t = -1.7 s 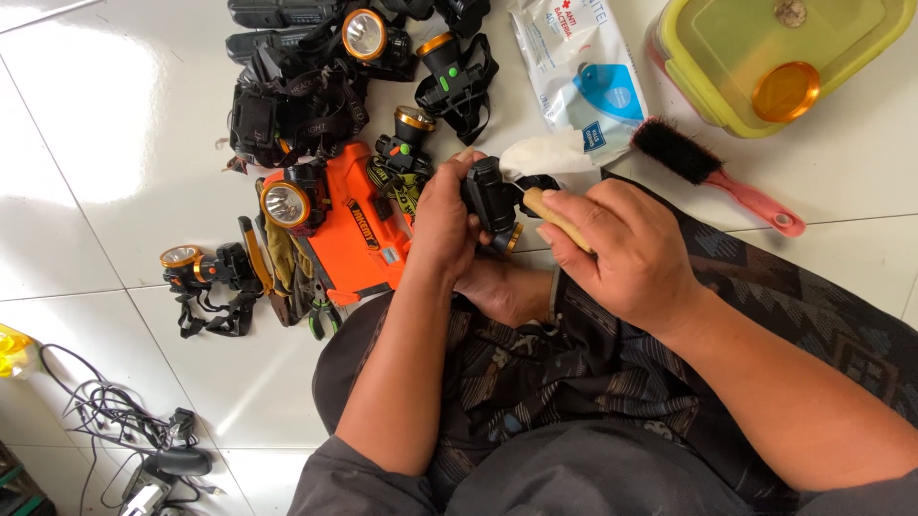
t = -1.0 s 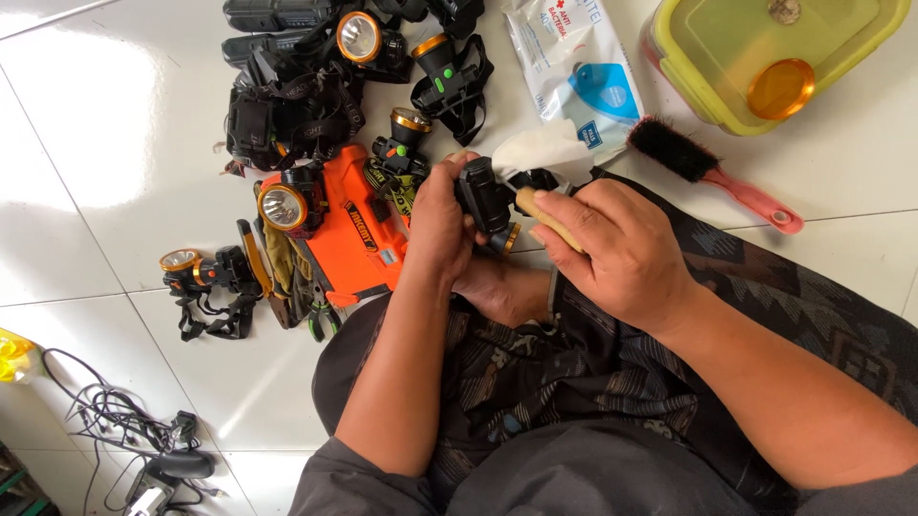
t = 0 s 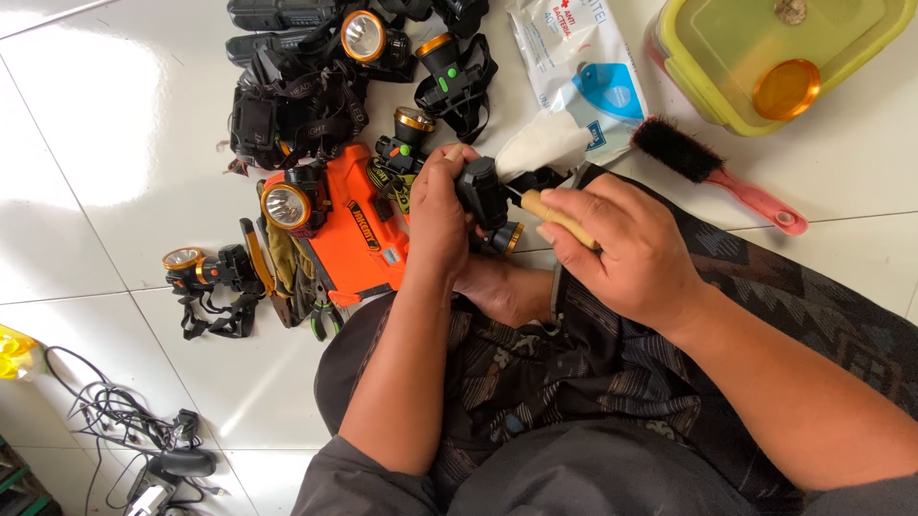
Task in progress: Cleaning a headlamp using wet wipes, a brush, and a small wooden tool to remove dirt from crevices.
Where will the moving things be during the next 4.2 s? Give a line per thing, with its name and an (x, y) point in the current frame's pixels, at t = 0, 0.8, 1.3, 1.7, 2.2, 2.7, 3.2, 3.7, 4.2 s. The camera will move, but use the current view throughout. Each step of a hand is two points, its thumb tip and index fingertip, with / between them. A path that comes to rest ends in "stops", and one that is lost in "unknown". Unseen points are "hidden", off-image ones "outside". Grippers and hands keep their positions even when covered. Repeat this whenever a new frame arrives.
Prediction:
wooden-handled pick tool: (554, 216) (556, 218) (558, 214) (556, 223) (560, 215) (555, 222) (553, 232) (579, 207) (569, 225)
right hand: (544, 222)/(536, 190) (549, 221)/(540, 192) (551, 214)/(542, 181) (546, 225)/(539, 197) (553, 216)/(546, 187) (548, 224)/(542, 192) (545, 234)/(539, 203) (574, 203)/(568, 184) (562, 230)/(565, 203)

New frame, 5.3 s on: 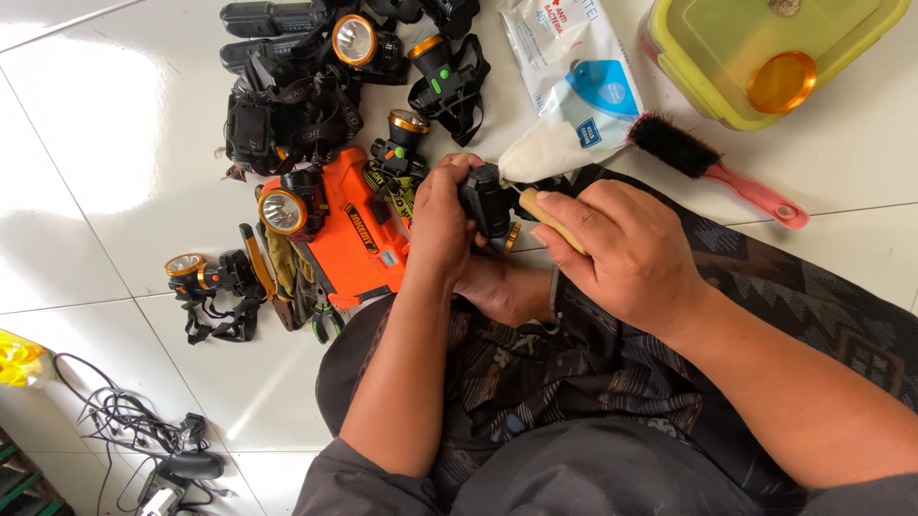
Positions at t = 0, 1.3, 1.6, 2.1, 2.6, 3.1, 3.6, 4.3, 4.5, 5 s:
black headlamp with orange rim: (488, 202) (484, 202) (483, 201) (479, 201) (478, 200) (482, 199) (481, 196) (494, 210) (503, 220) (509, 232)
wooden-handled pick tool: (549, 216) (552, 221) (555, 213) (553, 218) (549, 229) (529, 232) (524, 223) (657, 180) (613, 204) (659, 152)
white wet wipe: (542, 151) (541, 149) (540, 147) (536, 148) (533, 143) (534, 140) (533, 134) (551, 165) (545, 197) (589, 152)
left hand: (453, 166)/(481, 166) (447, 166)/(472, 168) (449, 162)/(472, 166) (446, 159)/(464, 165) (443, 159)/(463, 165) (443, 160)/(462, 164) (441, 159)/(461, 162) (464, 166)/(490, 170) (479, 179)/(504, 181) (489, 184)/(517, 199)
right hand: (542, 225)/(542, 192) (544, 228)/(545, 195) (547, 218)/(550, 187) (546, 225)/(536, 193) (543, 232)/(533, 201) (522, 247)/(511, 208) (521, 243)/(510, 201) (630, 181)/(610, 147) (561, 216)/(554, 177) (607, 149)/(610, 136)

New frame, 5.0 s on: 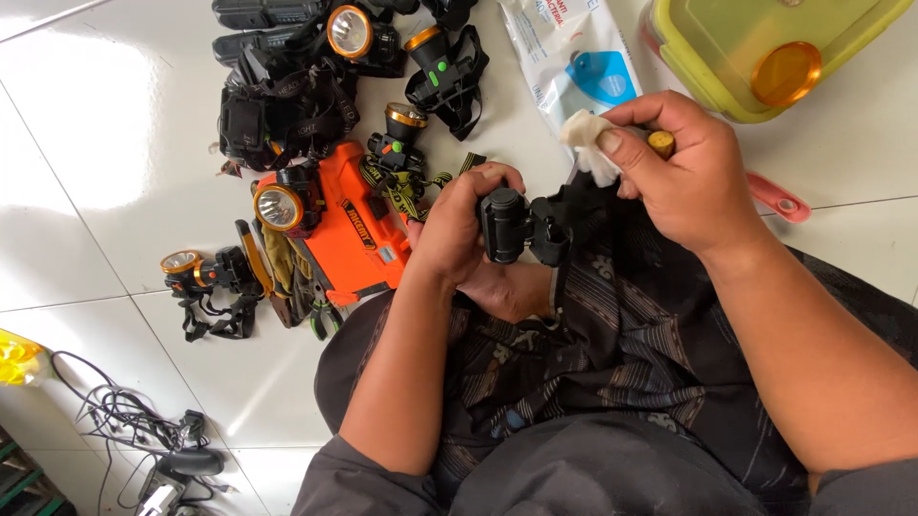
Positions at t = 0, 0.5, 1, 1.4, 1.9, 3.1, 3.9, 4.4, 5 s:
black headlamp with orange rim: (508, 226) (510, 230) (516, 230) (526, 235) (529, 245) (523, 247) (510, 221) (503, 206) (494, 210)
wooden-handled pick tool: (658, 143) (653, 156) (624, 193) (594, 213) (590, 215) (621, 196) (643, 174) hidden hidden
white wet wipe: (588, 145) (573, 141) (552, 171) (563, 222) (560, 234) (550, 178) (559, 136) (514, 150) (510, 156)
left hand: (487, 178)/(515, 193) (492, 181)/(526, 199) (496, 179)/(521, 192) (508, 189)/(525, 207) (509, 193)/(522, 221) (530, 190)/(533, 188) (495, 161)/(518, 188) (485, 178)/(495, 171) (504, 194)/(495, 174)
right hand: (606, 142)/(609, 128) (598, 153)/(593, 141) (565, 224)/(570, 185) (563, 226)/(560, 207) (569, 235)/(563, 226) (568, 173)/(574, 169) (586, 172)/(597, 149) (540, 218)/(527, 192) (548, 233)/(519, 202)

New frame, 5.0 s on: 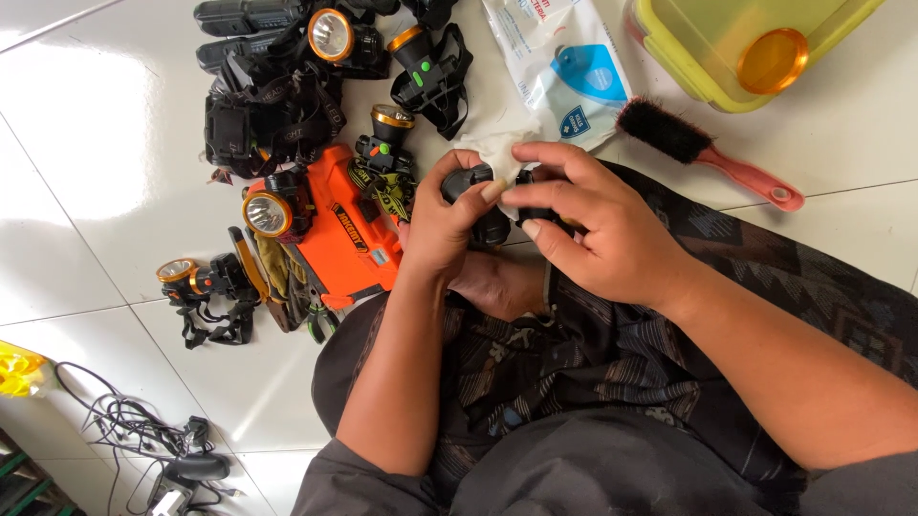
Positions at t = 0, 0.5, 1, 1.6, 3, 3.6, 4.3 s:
wooden-handled pick tool: hidden (600, 171) (565, 189) (564, 179) (560, 190) (561, 191) (549, 203)
left hand: (492, 191)/(484, 170) (493, 187)/(486, 171) (494, 186)/(485, 172) (494, 183)/(485, 175) (457, 151)/(485, 183) (461, 149)/(482, 183) (466, 154)/(485, 175)
right hand: (537, 230)/(506, 200) (646, 114)/(615, 99) (582, 176)/(569, 165) (558, 200)/(559, 150) (546, 200)/(565, 174) (549, 205)/(564, 177) (534, 222)/(551, 191)

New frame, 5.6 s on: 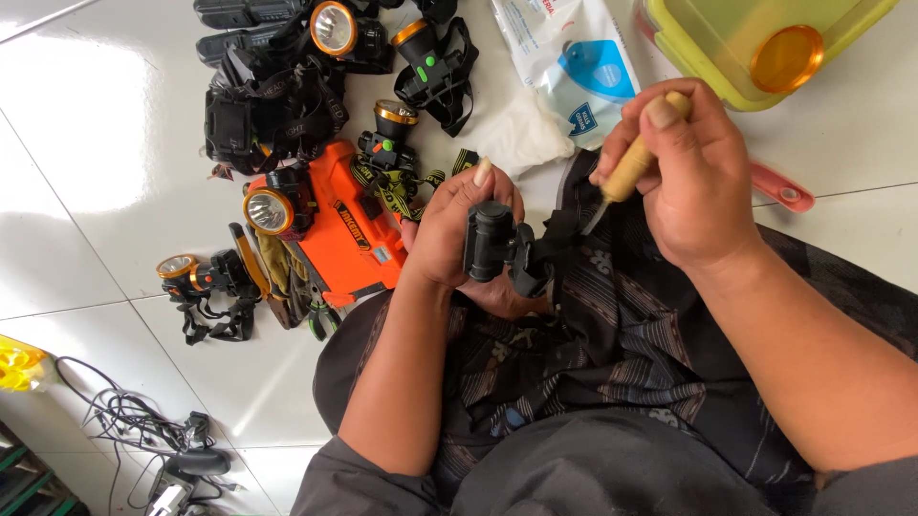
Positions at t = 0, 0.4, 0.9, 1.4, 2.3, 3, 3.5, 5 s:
black headlamp with orange rim: (492, 242) (451, 205) (458, 179) (474, 178) (456, 174) (452, 174) (439, 180) (444, 186)
wooden-handled pick tool: (631, 163) (568, 159) (565, 225) (527, 249) (584, 206) (547, 214) (519, 227) (523, 245)
white wet wipe: (522, 136) (550, 109) (529, 261) (491, 224) (490, 217) (485, 213) (466, 216) (481, 208)
left hand: (483, 167)/(501, 209) (419, 137)/(450, 180) (420, 127)/(448, 155) (443, 138)/(464, 172) (403, 138)/(443, 158) (397, 139)/(434, 158) (392, 140)/(425, 154) (401, 142)/(421, 158)
right hand: (655, 113)/(639, 112) (559, 162)/(550, 127) (548, 248)/(545, 247) (503, 238)/(497, 200) (594, 225)/(581, 188) (530, 239)/(538, 190) (521, 248)/(507, 193) (510, 246)/(489, 202)

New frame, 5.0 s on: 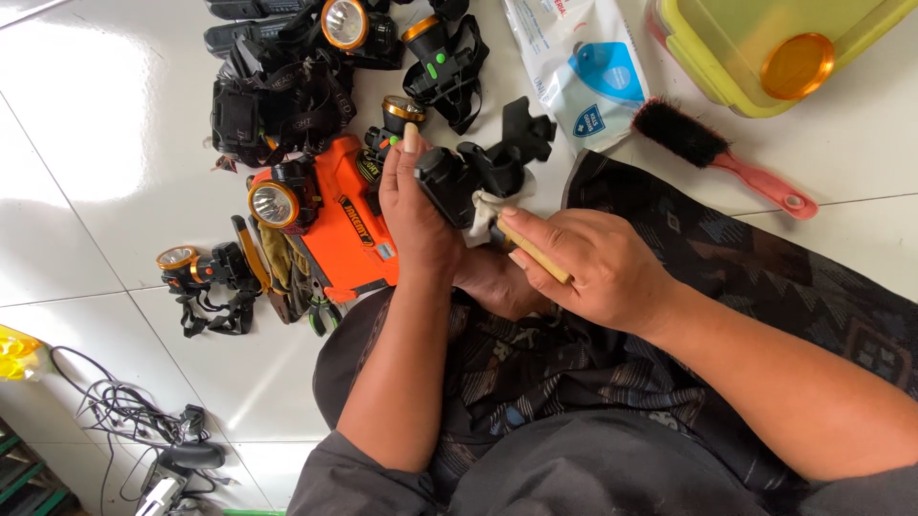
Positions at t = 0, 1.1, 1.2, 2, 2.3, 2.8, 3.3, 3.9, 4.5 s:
wooden-handled pick tool: (531, 248) (527, 248) (528, 247) (525, 252) (547, 213) (546, 221) (545, 221) (537, 235) (529, 266)
white wet wipe: (489, 209) (488, 221) (492, 218) (501, 208) (489, 218) (485, 227) (484, 224) (485, 217) (502, 222)
left hand: (408, 138)/(428, 156) (415, 129)/(435, 168) (413, 141)/(435, 169) (420, 144)/(445, 155) (415, 149)/(435, 154) (423, 139)/(441, 133) (403, 137)/(433, 166) (395, 149)/(424, 162) (414, 139)/(440, 166)
right hand: (518, 249)/(497, 203) (515, 250)/(497, 204) (515, 246)/(497, 200) (521, 239)/(498, 199) (539, 226)/(520, 184) (532, 233)/(518, 192) (533, 233)/(519, 194) (524, 249)/(516, 200) (519, 264)/(499, 222)

